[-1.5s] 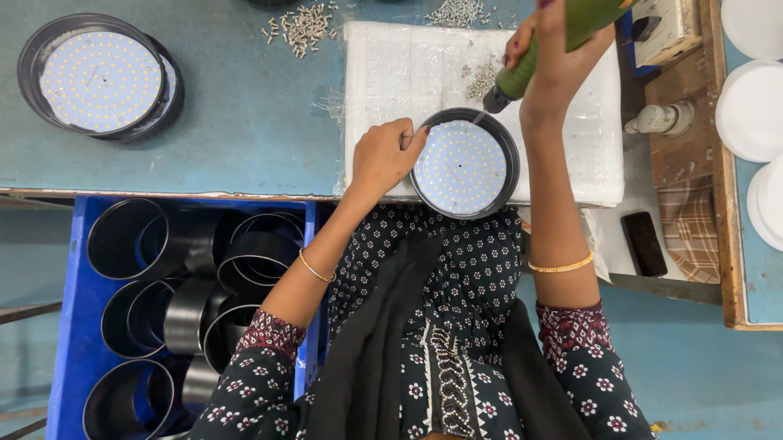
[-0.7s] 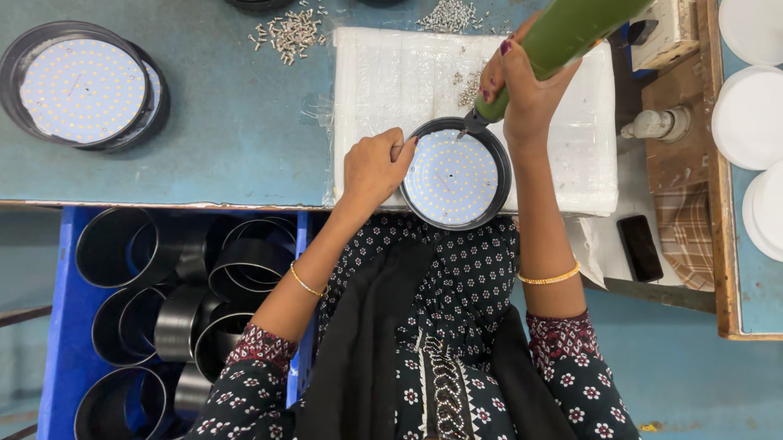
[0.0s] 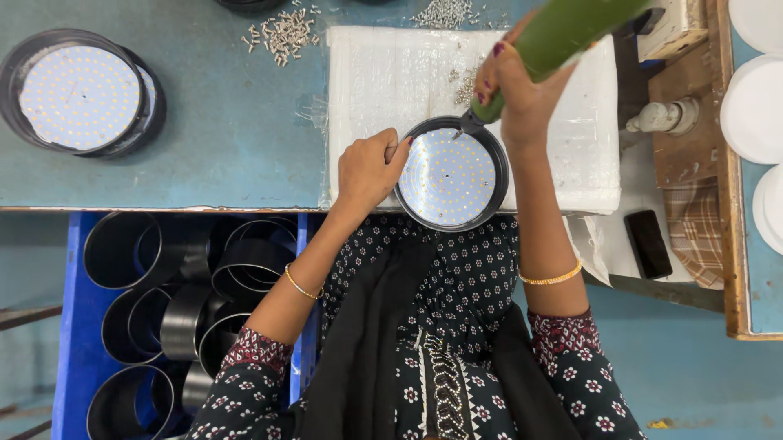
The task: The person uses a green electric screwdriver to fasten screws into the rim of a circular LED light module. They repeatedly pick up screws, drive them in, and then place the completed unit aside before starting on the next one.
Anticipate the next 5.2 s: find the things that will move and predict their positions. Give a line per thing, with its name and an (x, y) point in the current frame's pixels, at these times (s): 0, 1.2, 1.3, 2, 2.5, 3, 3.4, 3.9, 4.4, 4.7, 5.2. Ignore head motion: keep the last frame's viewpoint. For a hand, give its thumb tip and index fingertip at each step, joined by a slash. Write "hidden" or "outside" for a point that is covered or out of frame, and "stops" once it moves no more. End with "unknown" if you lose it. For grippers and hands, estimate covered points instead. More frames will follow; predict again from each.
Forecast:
green electric screwdriver: (547, 46) (617, 112) (617, 111) (578, 186) (548, 188) (525, 222) (540, 192) (620, 218) (621, 213) (638, 207) (710, 185)
round LED module in black housing: (450, 175) (450, 175) (450, 175) (450, 176) (448, 176) (452, 174) (453, 173) (220, 82) (92, 94) stops
left hand: (410, 140)/(387, 162) (412, 139)/(389, 162) (412, 137)/(390, 161) (407, 148)/(385, 170) (407, 147)/(387, 169) (407, 144)/(390, 165) (410, 149)/(396, 150) (148, 119)/(157, 128) (58, 117)/(3, 140) (400, 6)/outside (389, 6)/(368, 1)
right hand: (503, 47)/(522, 35) (544, 118)/(558, 122) (541, 121)/(557, 125) (505, 169)/(518, 166) (471, 182)/(488, 179) (454, 196)/(473, 192) (501, 172)/(514, 167) (661, 161)/(668, 146) (636, 166)/(643, 164) (624, 172)/(636, 169) (656, 152)/(665, 150)

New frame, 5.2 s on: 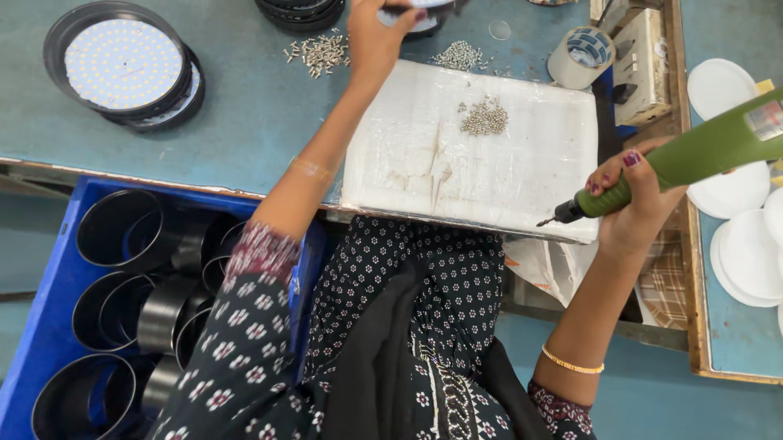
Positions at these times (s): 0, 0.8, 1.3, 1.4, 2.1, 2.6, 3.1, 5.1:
green electric screwdriver: (679, 163) (657, 57) (657, 57) (657, 57) (657, 57) (657, 57) hidden (624, 86)
round LED module in black housing: (422, 7) (450, 164) (454, 163) (452, 163) (449, 165) (451, 162) (453, 161) (445, 176)
left hand: (421, 24)/(403, 18) (414, 207)/(404, 191) (440, 206)/(459, 147) (435, 207)/(460, 150) (439, 204)/(467, 154) (453, 216)/(463, 150) (443, 217)/(470, 153) (492, 149)/(498, 146)
right hand: (635, 157)/(642, 160) (640, 157)/(629, 147) (492, 166)/(496, 158) (492, 166)/(496, 159) (492, 167)/(496, 163) (492, 169)/(497, 165) (492, 169)/(497, 165) (757, 40)/(714, 52)

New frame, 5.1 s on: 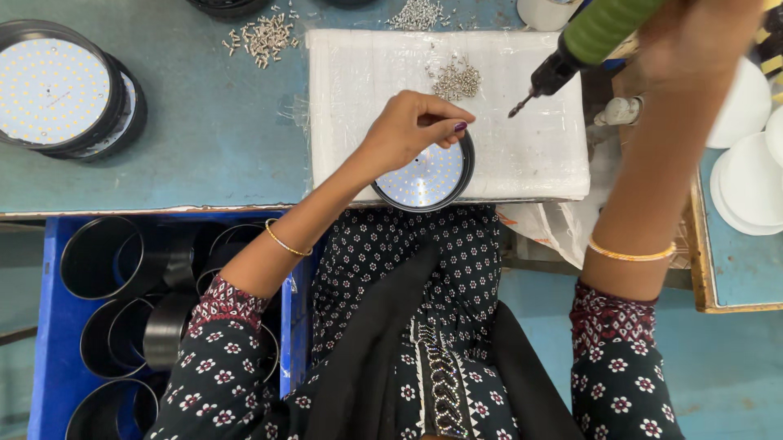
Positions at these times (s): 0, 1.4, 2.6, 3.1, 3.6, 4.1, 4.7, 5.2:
green electric screwdriver: (599, 31) (543, 56) (524, 42) (521, 40) (523, 42) (582, 40) (581, 76) (585, 87)
small silver screw: (471, 123) (464, 127) (452, 136) (452, 138) (451, 140) hidden hidden hidden
small silver screw: hidden hidden hidden hidden hidden hidden (458, 86) (471, 159)
left hand: (463, 124)/(470, 119) (457, 142)/(454, 135) (434, 187)/(431, 132) (433, 189)/(434, 133) (432, 190)/(433, 136) (429, 67)/(431, 58) (443, 94)/(452, 86) (464, 165)/(481, 154)
right hand: outside outside/(560, 12) (483, 42)/(500, 37) (482, 42)/(501, 31) (486, 38)/(499, 30) (546, 20)/(554, 22) (571, 44)/(572, 46) (595, 42)/(588, 54)

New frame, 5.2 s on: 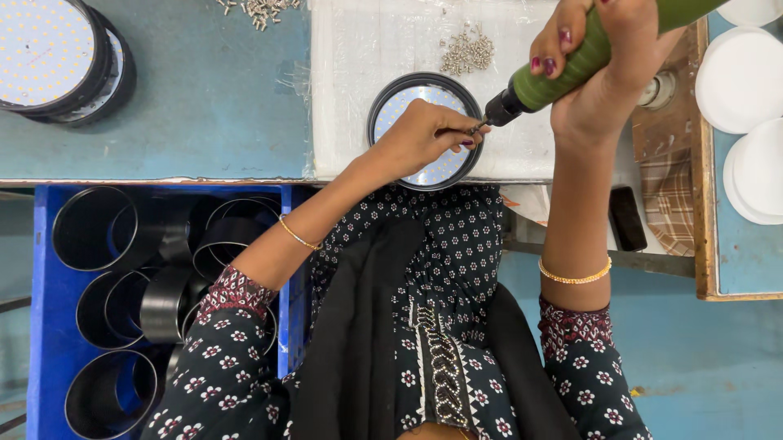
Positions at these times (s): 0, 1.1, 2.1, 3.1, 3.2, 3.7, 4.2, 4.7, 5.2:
green electric screwdriver: (606, 43) (603, 45) (572, 100) (600, 60) (600, 57) (602, 55) (595, 60) (616, 65) (599, 62)
small silver screw: (475, 131) (459, 139) (443, 171) hidden hidden hidden hidden hidden hidden
left hand: (467, 136)/(486, 125) (468, 149)/(490, 90) (414, 163)/(424, 107) (471, 54)/(469, 34) (475, 45)/(469, 38) (470, 34)/(470, 24) (470, 29)/(472, 30) (466, 64)/(460, 59) (448, 155)/(444, 154)
right hand: outside/(608, 12) (590, 14)/(574, 38) (494, 104)/(509, 107) (563, 51)/(569, 49) (556, 51)/(564, 50) (559, 46)/(564, 48) (560, 45)/(571, 47) (581, 56)/(584, 52) (603, 30)/(585, 43)

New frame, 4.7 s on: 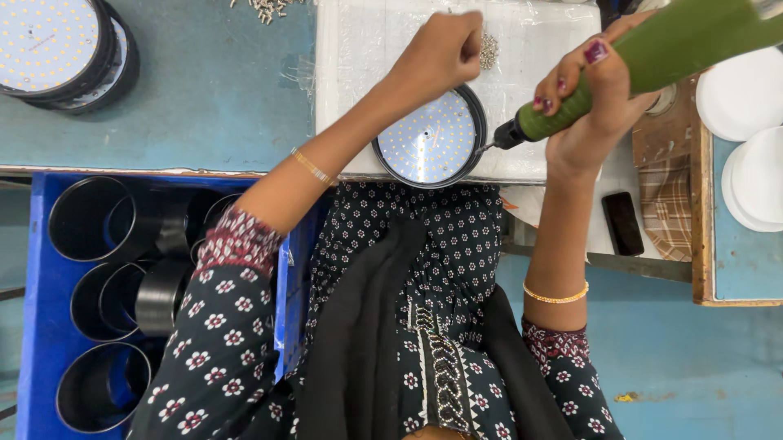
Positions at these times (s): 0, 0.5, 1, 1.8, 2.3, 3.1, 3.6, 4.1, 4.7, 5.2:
green electric screwdriver: (636, 59) (620, 55) (574, 56) (477, 46) (449, 56) (489, 35) (480, 46) (445, 68) (432, 55) (429, 52)
small silver screw: hidden (459, 150) (431, 139) (390, 143) (381, 155) (396, 137) (393, 143) (385, 157) (378, 150) hidden
left hand: (474, 58)/(469, 53) (453, 152)/(449, 151) (433, 150)/(425, 143) (388, 147)/(386, 139) (381, 108)/(379, 93) (391, 153)/(394, 140) (392, 158)/(389, 151) (379, 166)/(390, 157) (372, 119)/(370, 87) (375, 117)/(380, 93)
right hand: (600, 48)/(602, 45) (626, 20)/(604, 34) (595, 19)/(571, 33) (425, 43)/(437, 46) (396, 59)/(412, 62) (455, 16)/(461, 20) (447, 30)/(453, 31) (394, 61)/(410, 69) (377, 62)/(395, 57) (378, 55)/(394, 57)

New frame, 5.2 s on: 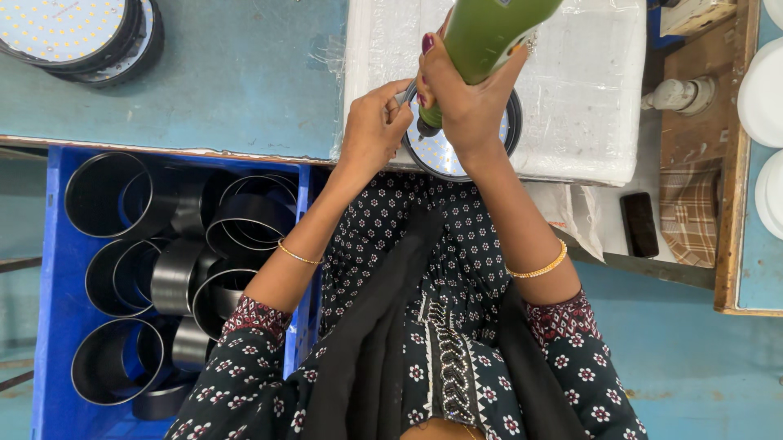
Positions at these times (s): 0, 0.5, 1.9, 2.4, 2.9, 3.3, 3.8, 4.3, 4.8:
green electric screwdriver: (481, 43) (489, 49) (475, 46) (548, 38) (593, 14) (596, 3) outside outside outside
round LED module in black housing: (461, 123) (463, 124) (460, 126) (459, 128) (458, 155) (469, 156) stops
left hand: (410, 107)/(416, 83) (412, 107)/(421, 79) (411, 110)/(419, 82) (411, 113)/(422, 83) (436, 110)/(455, 96) (445, 110)/(467, 95) (449, 97)/(469, 81) (485, 133)/(489, 119) (487, 126)/(486, 120)
right hand: (428, 43)/(445, 47) (436, 48)/(451, 52) (428, 45)/(444, 48) (523, 5)/(524, 18) outside outside outside outside outside

